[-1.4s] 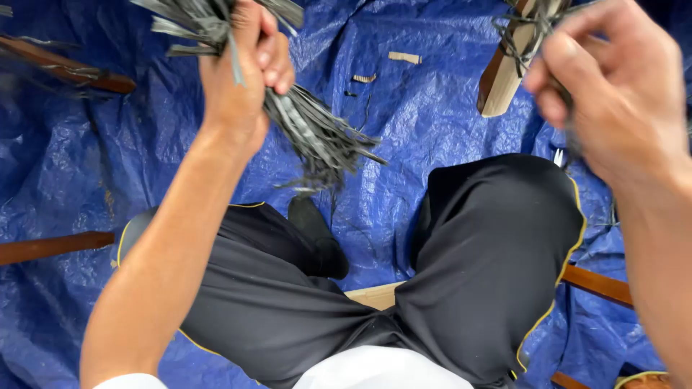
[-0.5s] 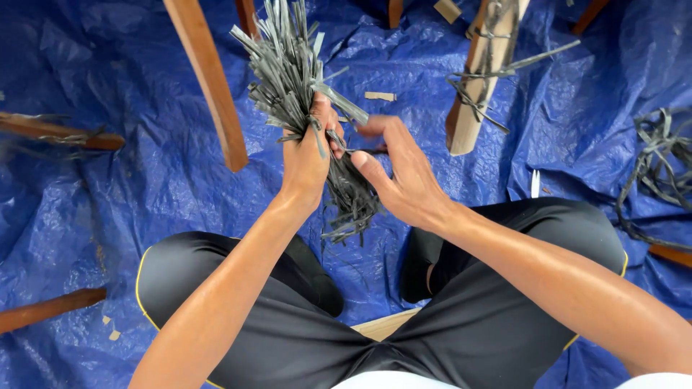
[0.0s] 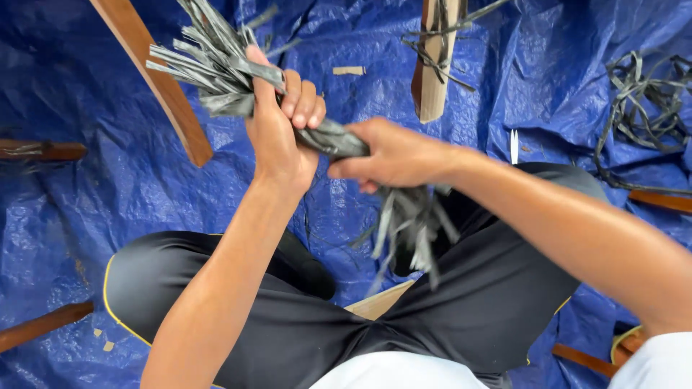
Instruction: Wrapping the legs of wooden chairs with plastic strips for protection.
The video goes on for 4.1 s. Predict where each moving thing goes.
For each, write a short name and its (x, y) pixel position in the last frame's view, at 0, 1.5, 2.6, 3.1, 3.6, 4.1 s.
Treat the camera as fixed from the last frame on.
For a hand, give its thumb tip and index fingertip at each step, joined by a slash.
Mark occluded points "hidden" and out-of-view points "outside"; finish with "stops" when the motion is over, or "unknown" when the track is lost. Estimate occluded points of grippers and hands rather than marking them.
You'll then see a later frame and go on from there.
bundle of gray plastic strips: (322, 134) (416, 185) (425, 154) stops
gray plastic strip: hidden hidden (486, 100) (451, 69) (425, 67) (433, 88)
left hand: (251, 56)/(276, 103) (314, 224)/(307, 215) (343, 122)/(345, 104) (419, 83)/(426, 81) (399, 74)/(390, 76) (426, 92)/(416, 93)
right hand: (332, 174)/(343, 169) (429, 197)/(447, 191) (464, 71)/(466, 76) (454, 71)/(449, 74) (456, 87)/(448, 86) (453, 89)/(440, 73)

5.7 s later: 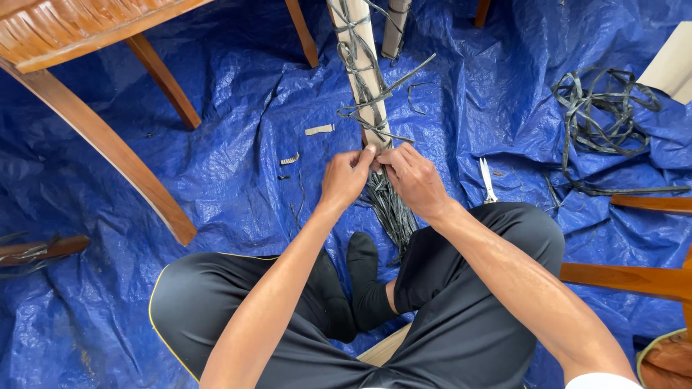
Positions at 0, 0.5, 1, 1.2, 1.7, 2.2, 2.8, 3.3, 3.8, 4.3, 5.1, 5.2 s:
left hand: (370, 149)/(369, 167) (357, 155)/(359, 156) (346, 145)/(347, 145) (344, 144)/(346, 145) (341, 146)/(344, 147) (363, 158)/(363, 158) (366, 158)/(364, 147) (356, 151)/(354, 151) (368, 155)/(370, 146) (374, 155)/(368, 150) (373, 145)/(368, 152) (373, 146)/(369, 153)
right hand: (386, 167)/(384, 160) (400, 155)/(405, 156) (411, 151)/(410, 158) (407, 154)/(406, 159) (389, 159)/(388, 153) (372, 147)/(375, 143) (372, 152)/(376, 151) (375, 149)/(376, 149) (375, 157)/(379, 152) (378, 153)/(386, 146) stops

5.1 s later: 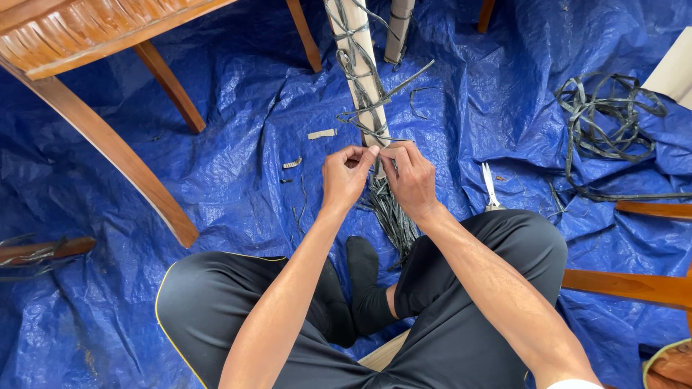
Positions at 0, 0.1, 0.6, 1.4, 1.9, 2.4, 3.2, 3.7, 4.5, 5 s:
gray plastic strip: (377, 149) (377, 149) (379, 150) (375, 155) (375, 157) (374, 168) stops
left hand: (375, 147)/(370, 155) (375, 148)/(371, 155) (379, 150)/(375, 157) (360, 146)/(365, 150) (354, 152)/(354, 155) (298, 196)/(296, 187) outside/(153, 383) outside (230, 381)/(220, 377) (244, 284)/(243, 287)
right hand: (381, 156)/(387, 153) (381, 156)/(386, 154) (381, 157)/(388, 156) (391, 161)/(397, 161) (396, 167)/(404, 170) (386, 211)/(395, 212) (437, 361)/(440, 361) (347, 354)/(339, 328) (365, 253)/(371, 252) (329, 240)/(330, 233)

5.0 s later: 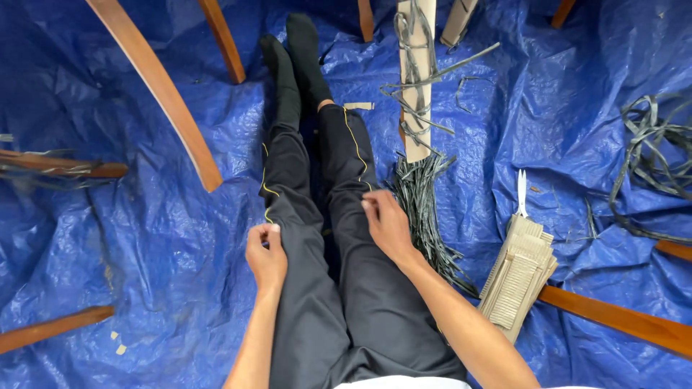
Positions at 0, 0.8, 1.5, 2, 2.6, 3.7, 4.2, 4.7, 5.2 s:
gray plastic strip: hidden hidden hidden hidden hidden (472, 212) (402, 214) (326, 225) (338, 223)
left hand: (274, 227)/(273, 230) (327, 246)/(312, 220) (341, 228)/(333, 209) (337, 226)/(333, 213) (338, 228)/(334, 215) (338, 228)/(335, 216) (341, 226)/(339, 217) (332, 223)/(337, 229) (345, 220)/(347, 228)
right hand: (366, 203)/(368, 196) (415, 208)/(418, 201) (442, 221)/(447, 218) (445, 214)/(452, 216) (444, 218)/(452, 214) (475, 222)/(466, 227) (399, 218)/(398, 221) (376, 233)/(377, 223) (538, 293)/(567, 305)

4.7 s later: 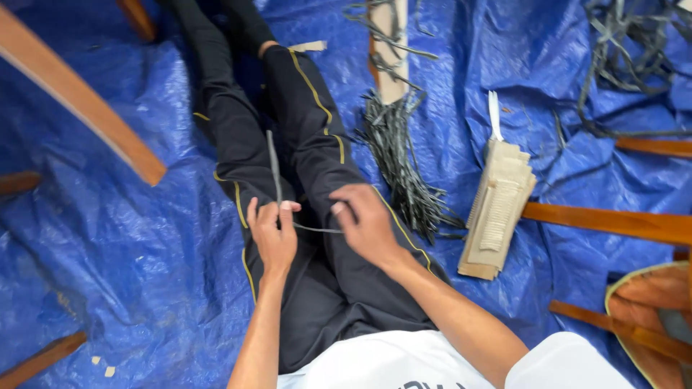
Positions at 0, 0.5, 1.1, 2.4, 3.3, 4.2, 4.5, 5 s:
gray plastic strip: (281, 207) (295, 201) (298, 204) (423, 207) (322, 163) (233, 270) (204, 293) outside
stack of corrugated cardboard pieces: (497, 209) (497, 209) (498, 217) (454, 212) (480, 231) (404, 226) stops
long corrugated cardboard sheet: hidden hidden hidden (434, 168) (355, 143) (288, 260) (246, 276) (57, 301)
left hand: (287, 203)/(295, 208) (301, 197)/(306, 204) (305, 198)/(312, 204) (434, 204)/(425, 206) (339, 164)/(335, 177) (256, 253)/(258, 255) (225, 310)/(231, 292) (20, 355)/outside
right hand: (337, 206)/(337, 195) (507, 221)/(534, 226) (487, 218)/(504, 214) (456, 220)/(448, 209) (475, 228)/(483, 217) (328, 283)/(298, 281) (288, 311)/(288, 281) (147, 306)/(149, 290)

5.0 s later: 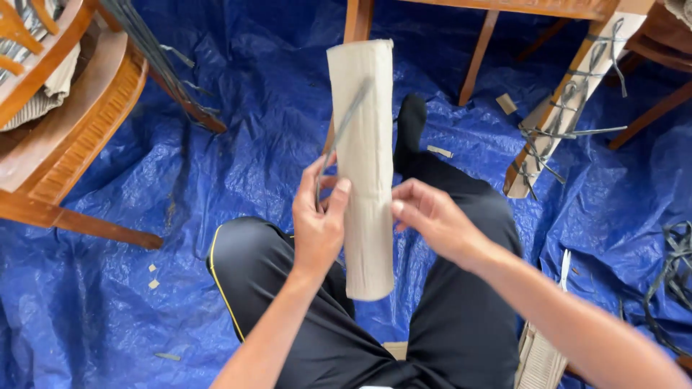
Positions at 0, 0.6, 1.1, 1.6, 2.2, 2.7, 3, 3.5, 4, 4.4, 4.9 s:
gray plastic strip: (322, 168) (321, 77) (337, 59) (334, 65) (341, 67) (360, 67) (405, 60) (363, 66) (362, 72) (329, 49) (322, 51)
long corrugated cardboard sheet: (365, 171) (347, 87) (351, 67) (349, 70) (351, 58) (349, 59) (348, 64) (348, 64) (348, 66) (348, 67) (345, 71)
left hand: (343, 181)/(331, 156) (332, 87)/(326, 70) (348, 69)/(336, 51) (352, 74)/(339, 53) (347, 77)/(337, 53) (349, 81)/(336, 52) (348, 83)/(335, 53) (353, 81)/(337, 59) (356, 83)/(339, 59) (355, 84)/(336, 63) (330, 52)/(334, 59)
right hand: (394, 205)/(386, 201) (363, 96)/(363, 101) (360, 82)/(359, 85) (358, 77)/(364, 84) (346, 54)/(347, 60) (374, 46)/(374, 52) (403, 55)/(401, 57) (368, 64)/(364, 67) (356, 59)/(349, 64) (343, 62)/(344, 62) (342, 64)/(344, 64)

